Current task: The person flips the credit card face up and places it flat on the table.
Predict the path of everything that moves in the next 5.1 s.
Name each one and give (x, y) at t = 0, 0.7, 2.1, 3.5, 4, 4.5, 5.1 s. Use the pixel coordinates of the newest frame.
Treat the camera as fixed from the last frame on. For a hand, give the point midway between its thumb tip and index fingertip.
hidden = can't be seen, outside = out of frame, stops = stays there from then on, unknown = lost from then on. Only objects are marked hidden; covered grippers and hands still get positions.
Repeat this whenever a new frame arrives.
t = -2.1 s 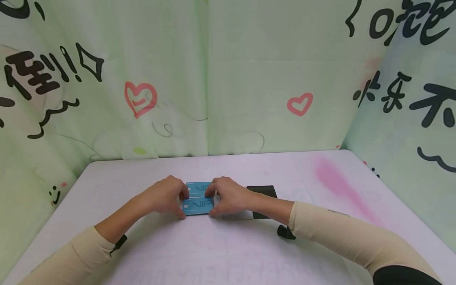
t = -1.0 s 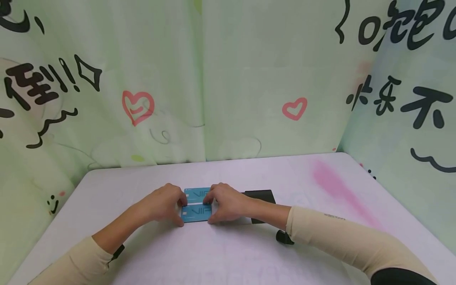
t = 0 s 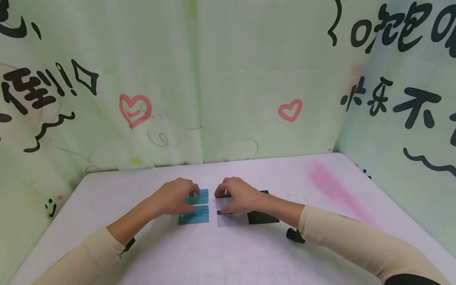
white card with magnetic stripe: (225, 202) (225, 202) (228, 198) (228, 195) (229, 192) stops
left hand: (203, 202) (220, 197) (226, 197) (226, 195) (226, 193) stops
right hand: (225, 203) (242, 195) (241, 196) (242, 193) (241, 192) stops

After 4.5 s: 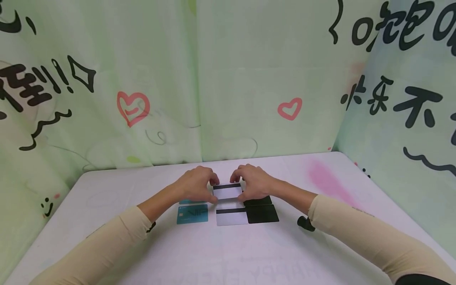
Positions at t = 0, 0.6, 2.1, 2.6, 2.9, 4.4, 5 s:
white card with magnetic stripe: (228, 191) (228, 190) (232, 187) (233, 187) (235, 186) (228, 178) (228, 178)
right hand: (240, 190) (240, 188) (238, 186) (237, 186) (238, 186) (235, 175) (236, 175)

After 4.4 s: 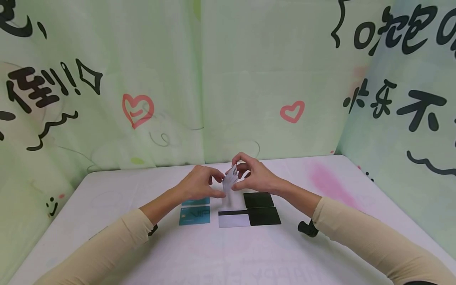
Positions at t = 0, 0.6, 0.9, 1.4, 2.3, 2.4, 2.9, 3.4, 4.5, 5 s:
white card with magnetic stripe: (230, 180) (230, 180) (230, 180) (229, 181) (227, 191) (227, 192) stops
left hand: (232, 187) (230, 187) (230, 187) (227, 186) (224, 193) (224, 194) (224, 195) (225, 195) (226, 193) (229, 195)
right hand: (238, 176) (239, 176) (239, 177) (240, 180) (240, 191) stops

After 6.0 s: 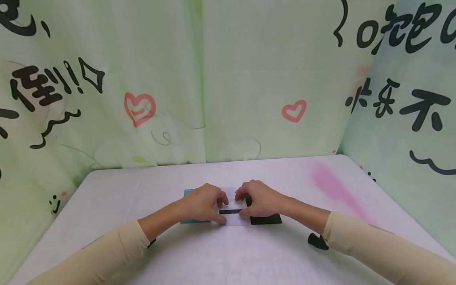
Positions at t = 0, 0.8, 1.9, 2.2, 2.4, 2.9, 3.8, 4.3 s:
white card with magnetic stripe: (234, 218) (234, 218) (232, 216) (233, 214) (233, 213) (232, 208) (234, 203) (237, 203)
left hand: (233, 212) (231, 217) (229, 215) (229, 213) (229, 212) (230, 207) (231, 203) (234, 201)
right hand: (245, 206) (247, 216) (247, 215) (247, 212) (248, 211) (247, 207) (246, 203) (244, 201)

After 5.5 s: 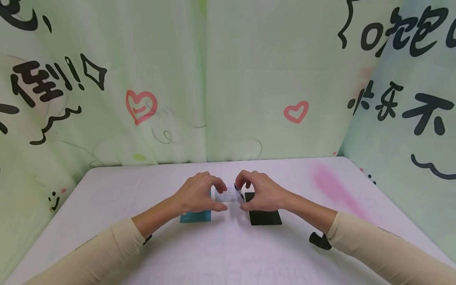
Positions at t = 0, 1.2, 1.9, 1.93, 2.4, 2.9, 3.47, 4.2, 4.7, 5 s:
white card with magnetic stripe: (240, 196) (235, 190) (235, 199) (235, 198) (231, 208) stops
left hand: (232, 199) (233, 199) (228, 202) (228, 203) (224, 210) (223, 212) (223, 212) (224, 210) (231, 201) (236, 199)
right hand: (244, 195) (243, 188) (246, 198) (246, 199) (244, 208) (242, 211) (243, 211) (245, 208) (252, 200) (261, 194)

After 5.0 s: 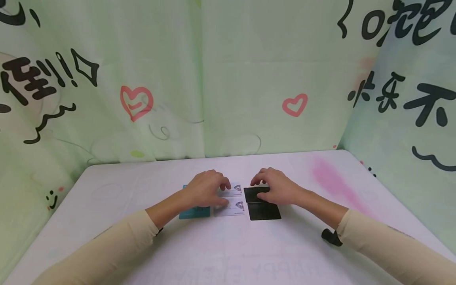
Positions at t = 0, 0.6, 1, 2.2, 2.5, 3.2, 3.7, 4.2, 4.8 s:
black card: (256, 194) (256, 194) (260, 195) (259, 188) (258, 190) (257, 190) (259, 189) (260, 187) (265, 188)
left hand: (235, 195) (246, 192) (253, 193) (254, 189) (254, 190) (254, 190) (254, 188) (255, 185) (258, 185)
right hand: (260, 189) (272, 188) (272, 189) (271, 189) (272, 189) (272, 188) (272, 187) stops

